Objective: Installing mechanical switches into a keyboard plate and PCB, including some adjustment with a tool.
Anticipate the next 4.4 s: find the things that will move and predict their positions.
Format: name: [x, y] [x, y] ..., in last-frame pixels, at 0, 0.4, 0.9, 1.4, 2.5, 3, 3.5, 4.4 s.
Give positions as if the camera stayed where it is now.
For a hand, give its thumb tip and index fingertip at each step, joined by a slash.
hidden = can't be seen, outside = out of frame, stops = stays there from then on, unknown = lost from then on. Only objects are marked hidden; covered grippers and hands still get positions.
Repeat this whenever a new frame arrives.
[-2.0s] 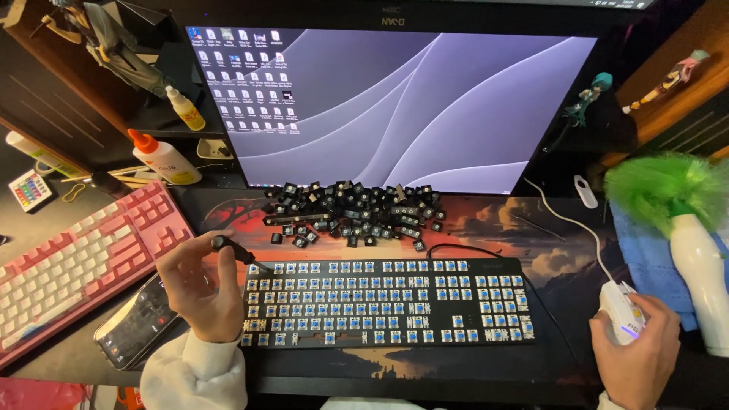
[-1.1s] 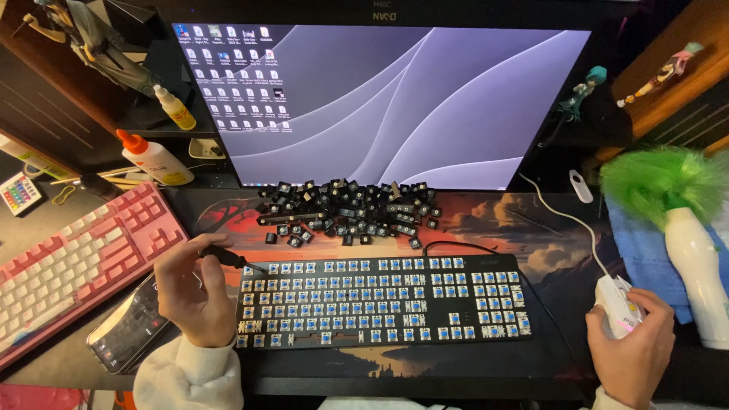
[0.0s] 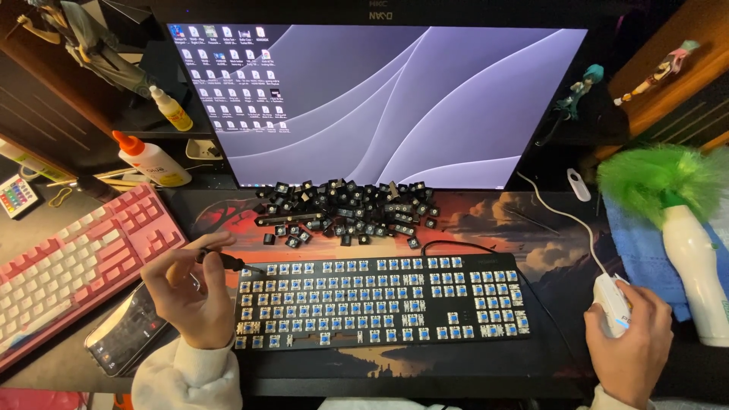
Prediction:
left hand: [211, 254]/[194, 258] [194, 254]/[205, 251] [210, 249]/[193, 246] [211, 249]/[203, 254] [212, 253]/[208, 249] [202, 253]/[209, 249] [207, 256]/[203, 246] [214, 251]/[207, 252]

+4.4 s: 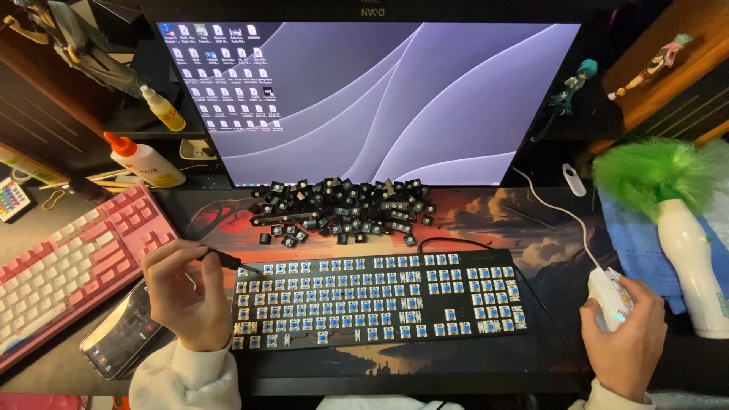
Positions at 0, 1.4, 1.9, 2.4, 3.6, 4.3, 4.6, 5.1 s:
left hand: [208, 252]/[201, 252] [202, 251]/[196, 250] [209, 250]/[188, 255] [193, 255]/[199, 251] [206, 252]/[192, 254] [210, 250]/[204, 249] [197, 249]/[199, 243] [203, 248]/[197, 249]

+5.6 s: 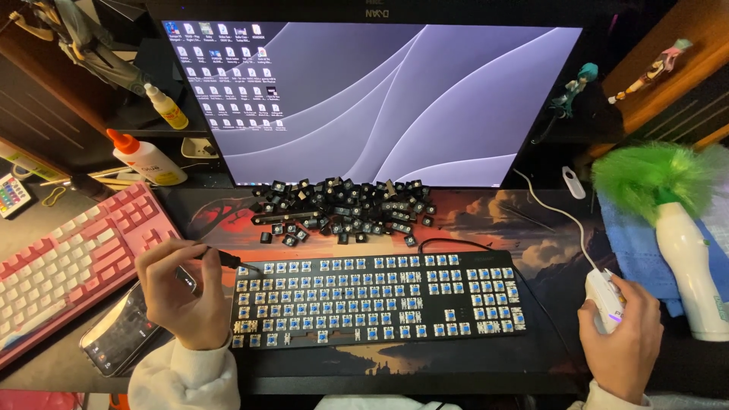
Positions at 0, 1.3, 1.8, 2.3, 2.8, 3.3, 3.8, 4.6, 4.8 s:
white wired computer mouse: [605, 298] [607, 296] [605, 297] [602, 298] [593, 295] [603, 293] [596, 295] [591, 304] [585, 312]
left hand: [209, 246]/[201, 251] [210, 248]/[204, 249] [218, 250]/[202, 254] [207, 252]/[197, 257] [199, 251]/[202, 241] [216, 253]/[196, 259] [212, 250]/[208, 240] [232, 262]/[186, 233] [220, 264]/[171, 230]
right hand: [593, 306]/[615, 279] [593, 303]/[601, 278] [597, 308]/[606, 277] [594, 304]/[605, 278] [588, 305]/[591, 278] [595, 302]/[602, 278] [588, 301]/[600, 276] [582, 294]/[589, 280] [468, 294]/[454, 269]

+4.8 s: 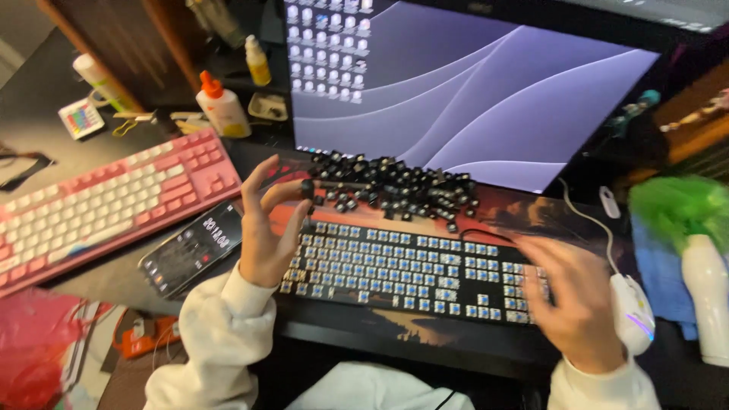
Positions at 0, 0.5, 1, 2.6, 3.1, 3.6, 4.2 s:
black-handled screwdriver: [308, 200] [294, 214] [304, 198] [363, 201] [364, 206] [364, 206] [373, 198]
left hand: [307, 203]/[276, 162] [299, 213]/[273, 170] [290, 408]/[324, 402] unknown
right hand: [531, 267]/[523, 242] [297, 215]/[277, 200] [303, 179]/[285, 189] [355, 172]/[353, 181] [356, 180]/[354, 188] [358, 180]/[356, 191] [360, 200]/[364, 197]

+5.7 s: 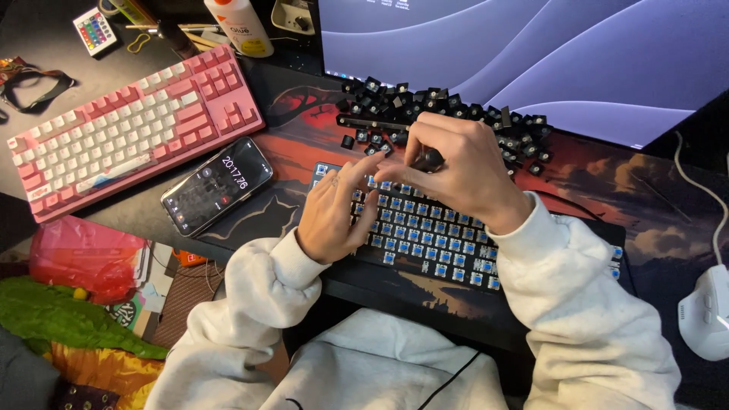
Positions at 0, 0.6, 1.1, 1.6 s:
black-handled screwdriver: [426, 163] [421, 164] [656, 145] [653, 198]
left hand: [372, 191]/[378, 157] [359, 204]/[374, 209] unknown
right hand: [377, 178]/[415, 165] [373, 177]/[445, 182] [656, 140]/[683, 142] [653, 208]/[667, 198]

